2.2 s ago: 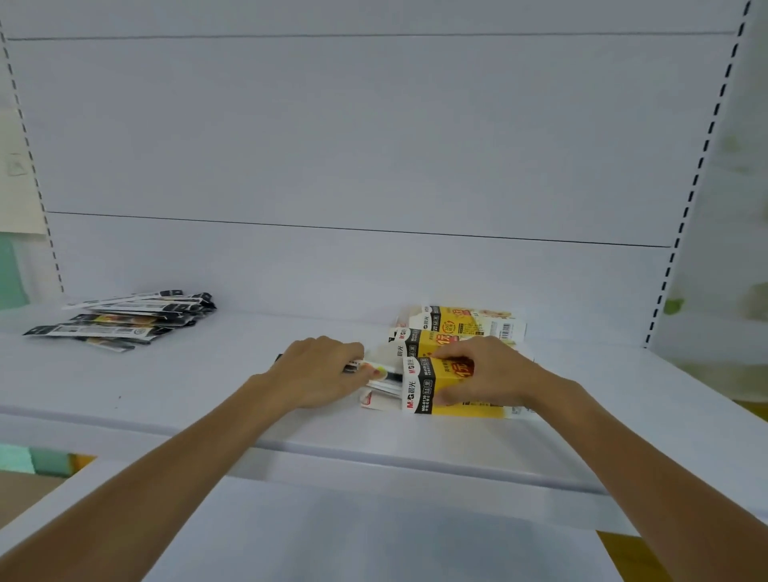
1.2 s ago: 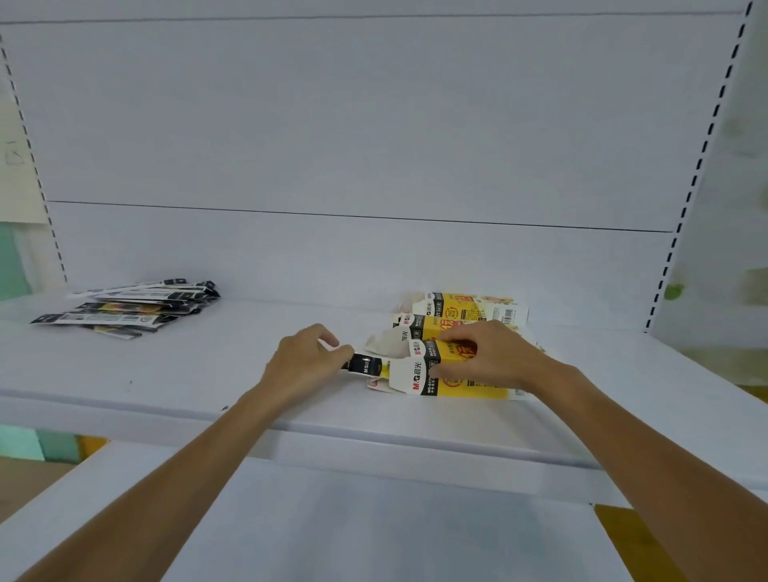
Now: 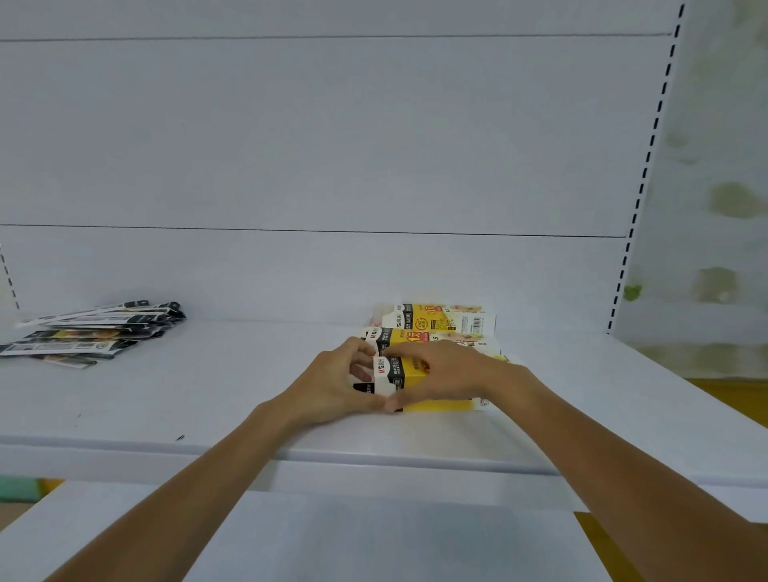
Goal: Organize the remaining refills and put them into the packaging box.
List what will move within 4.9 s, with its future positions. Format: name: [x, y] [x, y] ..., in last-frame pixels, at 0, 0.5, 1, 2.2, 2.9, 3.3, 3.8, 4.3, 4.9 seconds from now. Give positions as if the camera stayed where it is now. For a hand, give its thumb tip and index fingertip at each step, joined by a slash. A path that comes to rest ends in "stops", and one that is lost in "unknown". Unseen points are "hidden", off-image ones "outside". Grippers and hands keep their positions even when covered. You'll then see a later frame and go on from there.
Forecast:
yellow M&G refill box: [434, 384] [423, 378] [415, 378] [405, 359] stops
bunch of packaged pen refills: hidden hidden hidden hidden [44, 339] [38, 329] [12, 330] outside [24, 329]
left hand: [395, 405]/[381, 355] [348, 390]/[353, 393] [348, 368]/[356, 370] outside outside/[8, 349] outside [9, 342]/[35, 306] outside [19, 331]/[15, 342]
right hand: [383, 403]/[375, 346] [367, 383]/[367, 344] [403, 367]/[424, 325] [120, 315]/[100, 269] [71, 343]/[77, 346] [52, 346]/[63, 336] [3, 334]/[24, 329] [68, 345]/[70, 345] [30, 290]/[65, 281]

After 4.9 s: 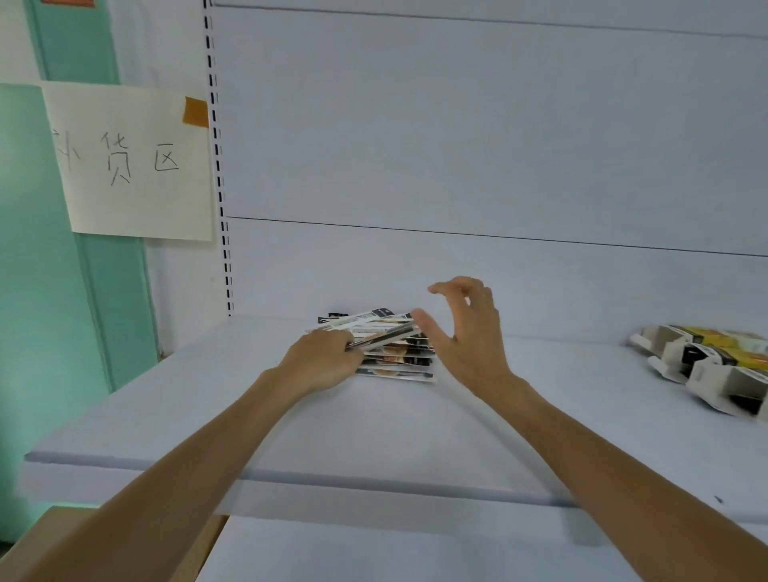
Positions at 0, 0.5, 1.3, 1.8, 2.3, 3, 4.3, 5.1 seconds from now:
yellow M&G refill box: [750, 391] [750, 391] outside outside outside [761, 395] [760, 397] [748, 394]
bunch of packaged pen refills: [358, 346] [397, 365] [664, 386] [671, 377] [666, 370] [705, 387] hidden hidden
left hand: [355, 348]/[348, 360] [421, 358]/[420, 354] [712, 368]/[679, 377] [713, 361]/[691, 374] [725, 344]/[678, 350] [652, 371]/[659, 381] [757, 414]/outside [496, 391]/[482, 381]
right hand: [414, 307]/[422, 295] [456, 323]/[445, 332] outside outside outside outside outside [582, 315]/[562, 259]

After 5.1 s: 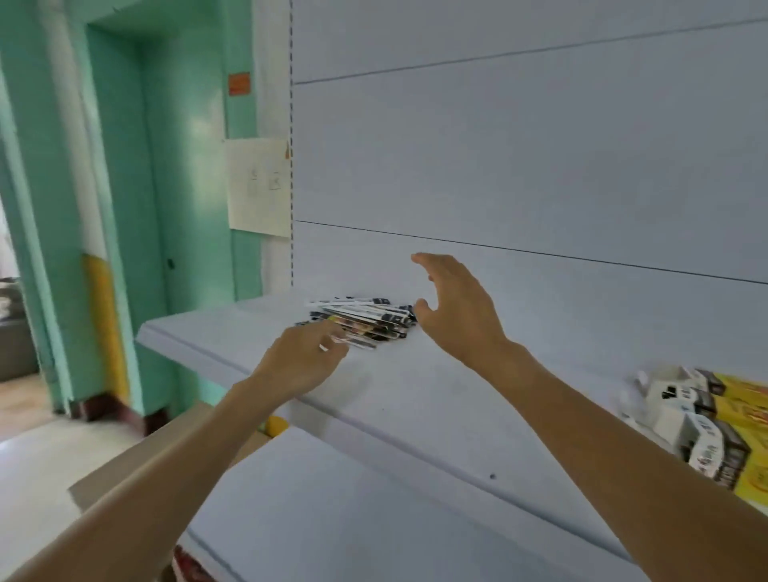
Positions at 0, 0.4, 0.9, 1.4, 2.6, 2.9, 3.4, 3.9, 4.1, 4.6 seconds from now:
bunch of packaged pen refills: hidden [324, 331] [327, 323] [323, 324] [295, 333] [295, 324] [300, 328] [300, 335] [303, 333] [281, 315]
left hand: [346, 341]/[350, 336] [265, 314]/[273, 311] [303, 323]/[316, 325] [305, 322]/[308, 322] [272, 321]/[284, 312] [284, 334]/[298, 300] [306, 320]/[306, 328] [307, 332]/[320, 324] [303, 336]/[314, 334] [306, 324]/[301, 318]
right hand: [421, 296]/[413, 250] [343, 300]/[344, 273] [359, 335]/[357, 328] [363, 328]/[364, 329] [327, 346]/[330, 339] [321, 345]/[324, 344] [313, 342]/[323, 329] [309, 345]/[321, 345] [318, 344]/[326, 333] [329, 300]/[335, 297]

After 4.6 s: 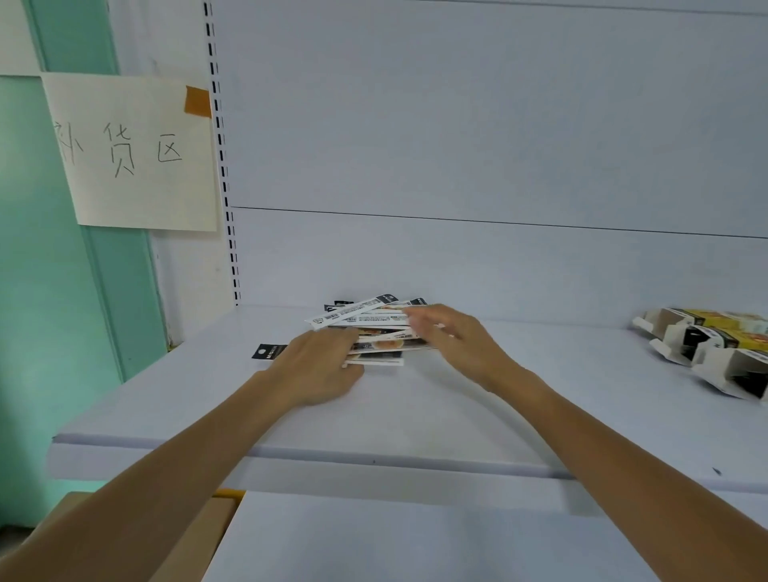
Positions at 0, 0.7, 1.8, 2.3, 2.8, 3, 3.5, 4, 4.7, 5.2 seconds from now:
yellow M&G refill box: [744, 374] [744, 374] [744, 374] [750, 376] [757, 373] [756, 373] [758, 373] outside outside outside
bunch of packaged pen refills: [336, 353] [372, 353] [670, 364] [705, 369] [698, 368] [702, 367] hidden hidden hidden hidden
left hand: [361, 354]/[352, 348] [408, 351]/[400, 330] [725, 352]/[694, 345] [732, 352]/[735, 354] [691, 349]/[639, 343] [681, 364]/[667, 356] [734, 363]/[740, 353] [746, 369]/[754, 370] [688, 342]/[679, 320] [406, 356]/[410, 343]
right hand: [408, 318]/[398, 311] [414, 362]/[411, 332] outside outside outside outside outside outside outside/[749, 251] [496, 297]/[473, 255]

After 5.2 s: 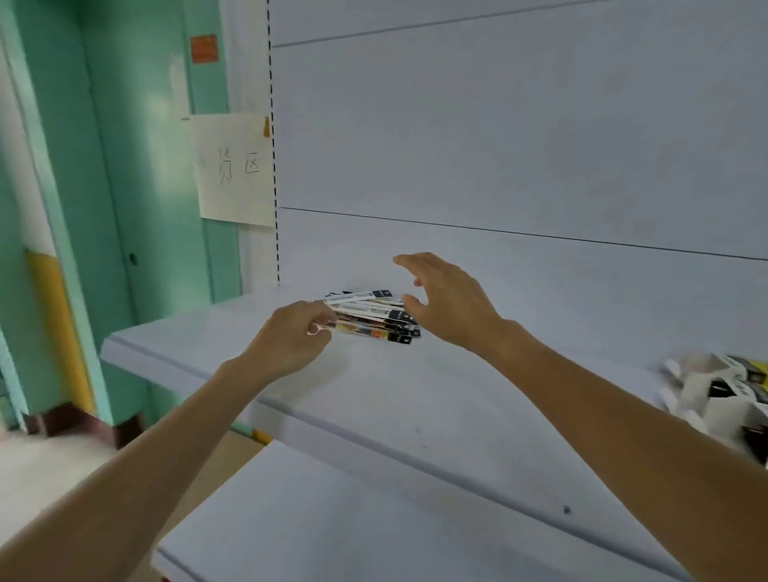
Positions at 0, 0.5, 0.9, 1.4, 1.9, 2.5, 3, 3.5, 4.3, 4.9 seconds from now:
yellow M&G refill box: [746, 426] [746, 426] [746, 426] [746, 426] [746, 426] [746, 426] [746, 426] [746, 426] outside outside
bunch of packaged pen refills: [366, 332] [357, 326] [359, 320] [353, 307] [362, 304] [375, 300] [397, 338] [506, 374] [663, 410] [703, 406]
left hand: [324, 331]/[336, 322] [343, 320]/[344, 320] [337, 316]/[338, 318] [336, 309]/[328, 317] [356, 320]/[344, 310] [365, 329]/[377, 310] [383, 320]/[383, 312] [520, 371]/[522, 355] [694, 403]/[639, 405] [729, 400]/[677, 404]
right hand: [403, 290]/[392, 251] [415, 336]/[421, 314] [418, 342]/[425, 335] [397, 321]/[401, 320] [411, 298]/[404, 299] [380, 302]/[367, 307] [374, 324]/[394, 331] [534, 387]/[531, 384] outside outside

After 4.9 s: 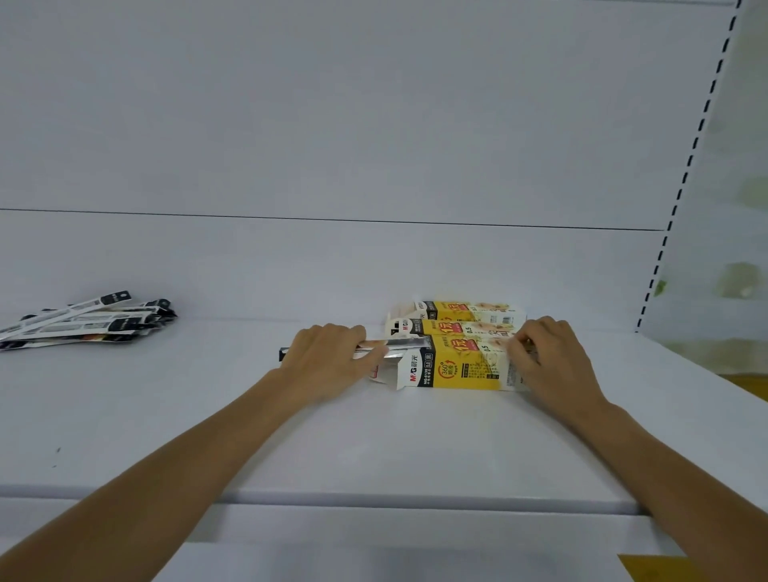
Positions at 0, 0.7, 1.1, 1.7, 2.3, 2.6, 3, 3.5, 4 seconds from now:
bunch of packaged pen refills: [358, 348] [332, 358] [359, 354] [365, 363] [387, 362] hidden hidden hidden hidden
left hand: [380, 338]/[351, 351] [336, 342]/[321, 361] [353, 342]/[343, 362] [332, 353]/[328, 358] [367, 340]/[371, 334] [386, 360]/[403, 355] [396, 357]/[415, 354] [406, 378]/[415, 390] [277, 340]/[295, 326]
right hand: [511, 341]/[518, 351] [511, 338]/[518, 348] [511, 341]/[515, 351] [508, 337]/[512, 353] [510, 335]/[516, 350] [510, 337]/[515, 347] [512, 339]/[515, 347] [512, 334]/[500, 324] [403, 297]/[387, 263]

